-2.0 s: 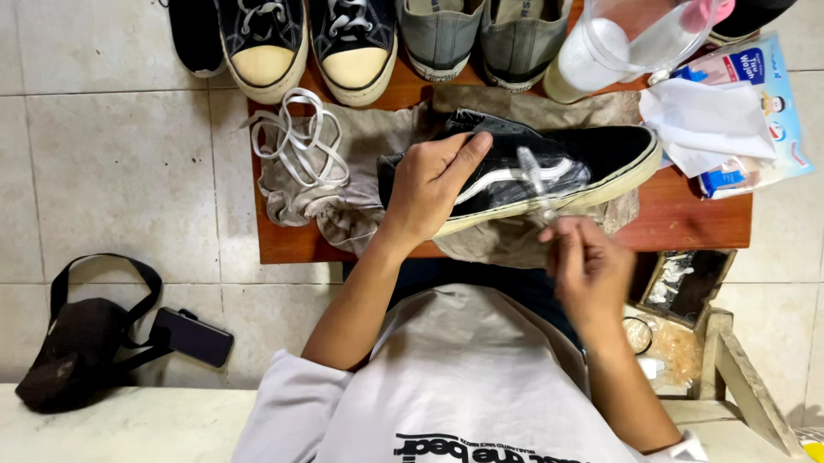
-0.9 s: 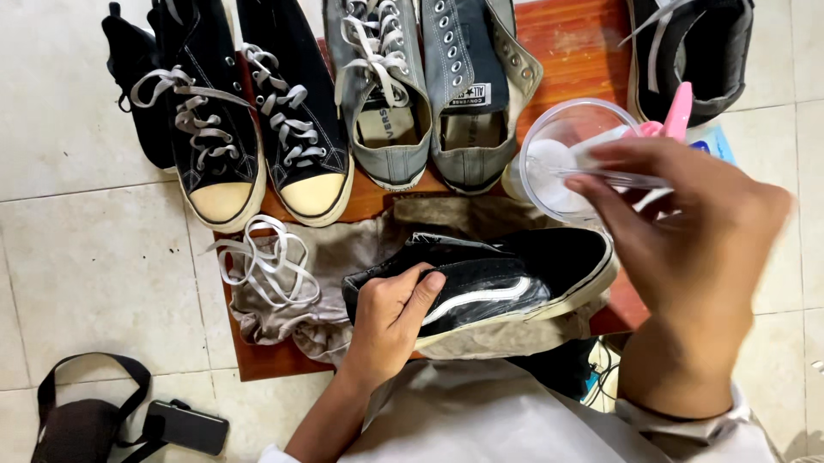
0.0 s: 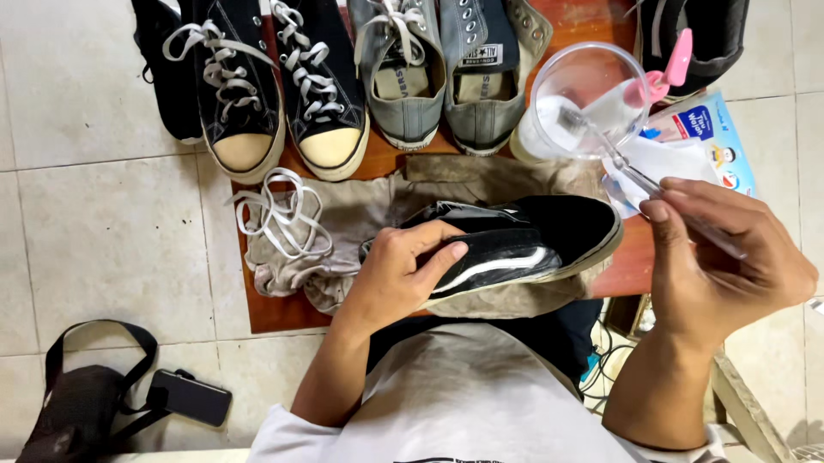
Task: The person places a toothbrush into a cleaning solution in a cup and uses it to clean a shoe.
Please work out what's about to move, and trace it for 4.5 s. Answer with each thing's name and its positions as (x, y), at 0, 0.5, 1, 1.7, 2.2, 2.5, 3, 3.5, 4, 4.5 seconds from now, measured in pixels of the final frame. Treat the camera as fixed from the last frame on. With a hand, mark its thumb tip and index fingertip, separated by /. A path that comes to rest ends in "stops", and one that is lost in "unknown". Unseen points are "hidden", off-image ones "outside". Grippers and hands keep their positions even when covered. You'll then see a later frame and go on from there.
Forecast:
clear plastic toothbrush: (637, 177) (621, 169) (604, 218) (513, 292) (546, 272) (559, 278) (491, 291) (487, 296) (516, 274) (535, 272)
black sneaker with white side stripe: (500, 252) (499, 243) (527, 241) (532, 245) (537, 245) (537, 241) (535, 240) stops
left hand: (462, 246)/(467, 245) (479, 234)/(482, 228) (494, 217)/(493, 216) (489, 213)/(501, 208) (491, 212)/(503, 205) (490, 212)/(503, 207) (482, 202)/(500, 199) (479, 205)/(498, 202) (476, 204)/(495, 203) (471, 200)/(487, 194)
right hand: (654, 186)/(679, 199) (632, 193)/(633, 180) (624, 247)/(603, 231) (522, 319)/(499, 328) (550, 298)/(529, 309) (560, 303)/(537, 315) (505, 304)/(488, 326) (501, 304)/(494, 335) (525, 293)/(513, 320) (541, 290)/(521, 311)

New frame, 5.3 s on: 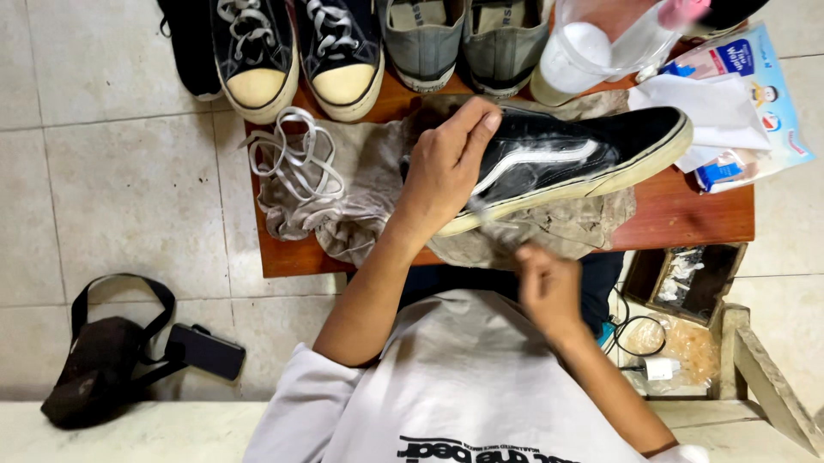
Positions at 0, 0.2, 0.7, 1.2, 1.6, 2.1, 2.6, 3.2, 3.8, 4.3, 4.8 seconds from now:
clear plastic toothbrush: (509, 237) (498, 240) (546, 218) (529, 228) (560, 212) (547, 225) (517, 241) (487, 235) (498, 228) (511, 217) (539, 203)
black sneaker with white side stripe: (551, 158) (554, 159) (552, 155) (550, 162) (546, 160) (541, 159) (541, 157) (529, 159) (520, 160) (517, 166) (523, 168)
left hand: (490, 117)/(506, 119) (494, 116)/(508, 125) (493, 123)/(501, 121) (468, 204)/(467, 134) (484, 220)/(448, 146) (479, 215)/(454, 161) (477, 212)/(455, 162) (472, 215)/(448, 161) (470, 215)/(443, 167) (471, 215)/(443, 168) (473, 216)/(448, 177)
right hand: (525, 254)/(517, 264) (517, 262)/(507, 266) (558, 239)/(548, 263) (543, 238)/(541, 270) (569, 235)/(549, 266) (561, 240)/(539, 269) (528, 256)/(516, 287) (499, 243)/(497, 273) (517, 240)/(512, 272) (526, 234)/(527, 273) (569, 207)/(570, 186)

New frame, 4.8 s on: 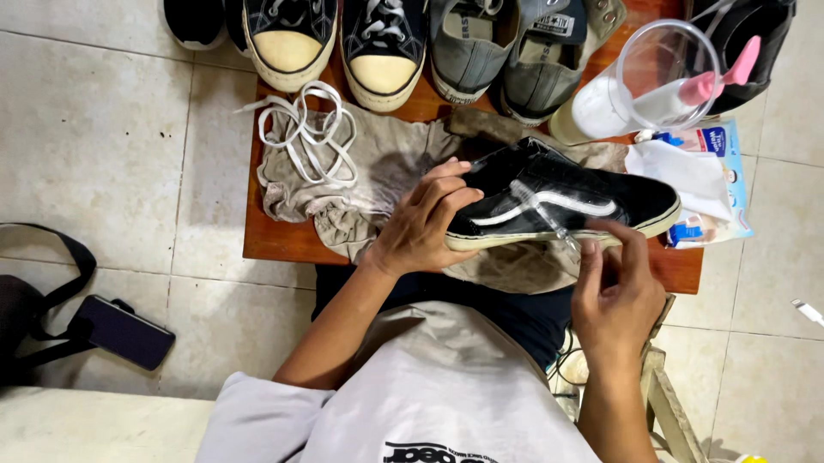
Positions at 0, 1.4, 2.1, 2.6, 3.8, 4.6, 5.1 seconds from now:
clear plastic toothbrush: (560, 231) (525, 229) (522, 226) (538, 218) (546, 246) (597, 235) (693, 133)
left hand: (492, 232)/(488, 190) (490, 234)/(476, 192) (494, 231)/(465, 190) (494, 231)/(468, 191) (494, 231)/(491, 185) (494, 228)/(490, 180) (491, 229)/(486, 179)
right hand: (589, 240)/(591, 221) (536, 257)/(530, 233) (530, 249)/(531, 233) (545, 243)/(543, 225) (547, 283)/(539, 248) (607, 258)/(606, 237) (726, 145)/(732, 160)

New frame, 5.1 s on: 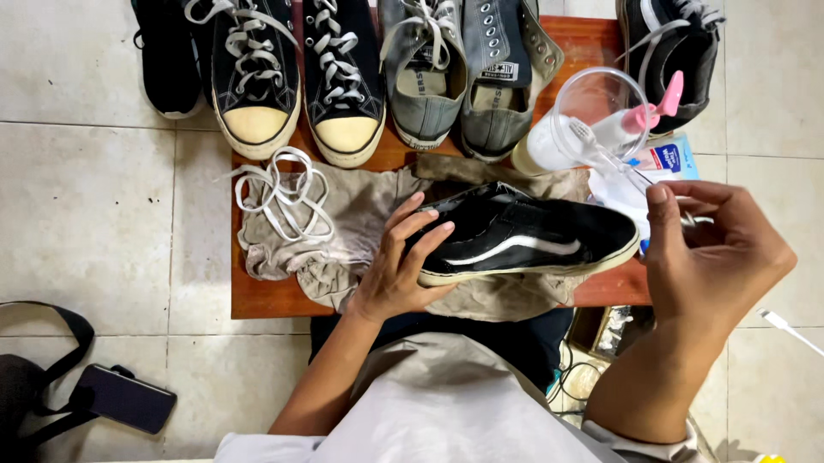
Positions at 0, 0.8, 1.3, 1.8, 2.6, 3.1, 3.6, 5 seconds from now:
clear plastic toothbrush: (631, 168) (627, 146) (637, 235) (425, 296) (423, 301) (402, 301) (432, 299) (416, 300)
black sneaker with white side stripe: (523, 235) (520, 238) (505, 255) (505, 255) (495, 262) (487, 280) (491, 284) (483, 281)
left hand: (465, 268)/(449, 227) (448, 254)/(442, 217) (444, 289)/(420, 240) (447, 310)/(451, 300) (420, 321)/(415, 284) (399, 313)/(400, 294) (421, 312)/(437, 293) (405, 313)/(416, 294)
right hand: (660, 178)/(669, 190) (663, 131)/(642, 147) (652, 278)/(645, 285) (461, 349)/(440, 351) (493, 277)/(518, 222) (459, 319)/(488, 261) (479, 293)/(497, 218) (482, 267)/(479, 268)

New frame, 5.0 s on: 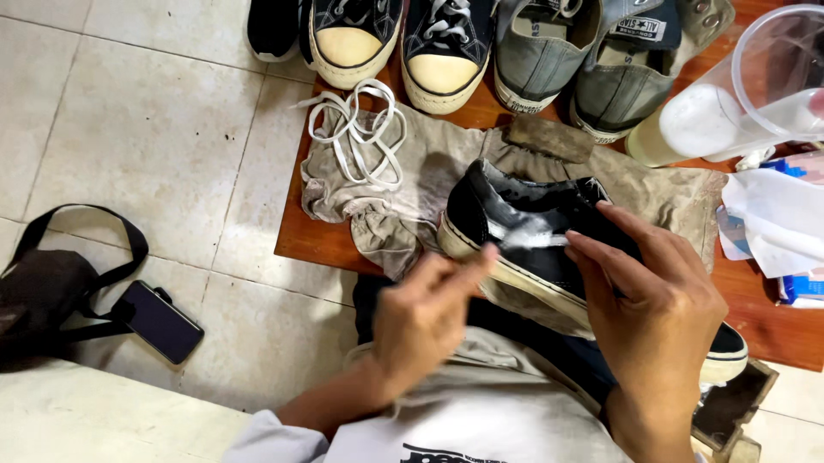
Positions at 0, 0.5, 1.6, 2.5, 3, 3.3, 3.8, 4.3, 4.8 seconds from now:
clear plastic toothbrush: (483, 261) (480, 264) (427, 235) (467, 269) (436, 247) (438, 255) (431, 231) (426, 225) (431, 236)
left hand: (465, 277)/(488, 251) (463, 280)/(483, 253) (421, 266)/(434, 254) (455, 292)/(463, 260) (434, 269)/(439, 241) (436, 278)/(440, 248) (431, 258)/(429, 227) (425, 250)/(424, 213) (427, 263)/(428, 232)

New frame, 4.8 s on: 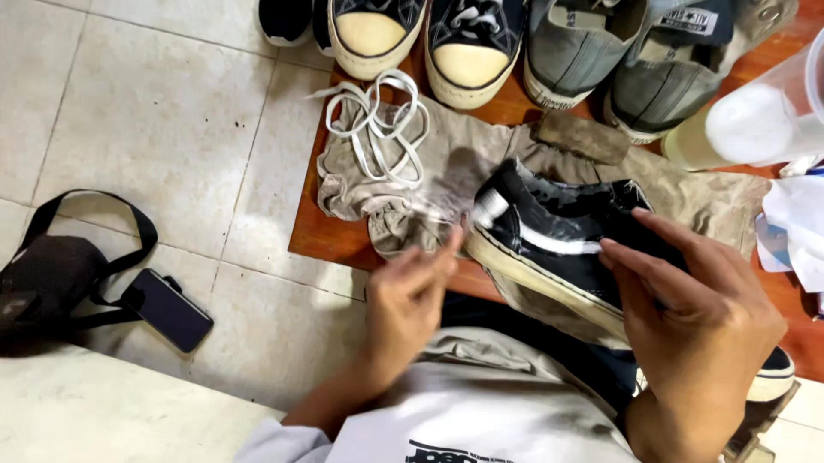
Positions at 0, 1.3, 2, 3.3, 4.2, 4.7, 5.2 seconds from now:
clear plastic toothbrush: (457, 238) (466, 257) (507, 237) (507, 247) (486, 211) (524, 194) (617, 67)
black sneaker with white side stripe: (605, 257) (606, 259) (660, 249) (672, 259) (644, 273) (641, 273) (618, 251)
left hand: (452, 266)/(455, 234) (461, 284)/(465, 249) (504, 256)/(517, 223) (503, 271)/(510, 244) (511, 246)/(484, 188) (538, 227)/(523, 212) (601, 97)/(621, 93)
right hand: (614, 240)/(609, 242) (611, 244)/(610, 246) (686, 235)/(712, 201) (684, 221)/(675, 223) (663, 272)/(739, 212) (651, 350)/(711, 241) (647, 321)/(691, 240)

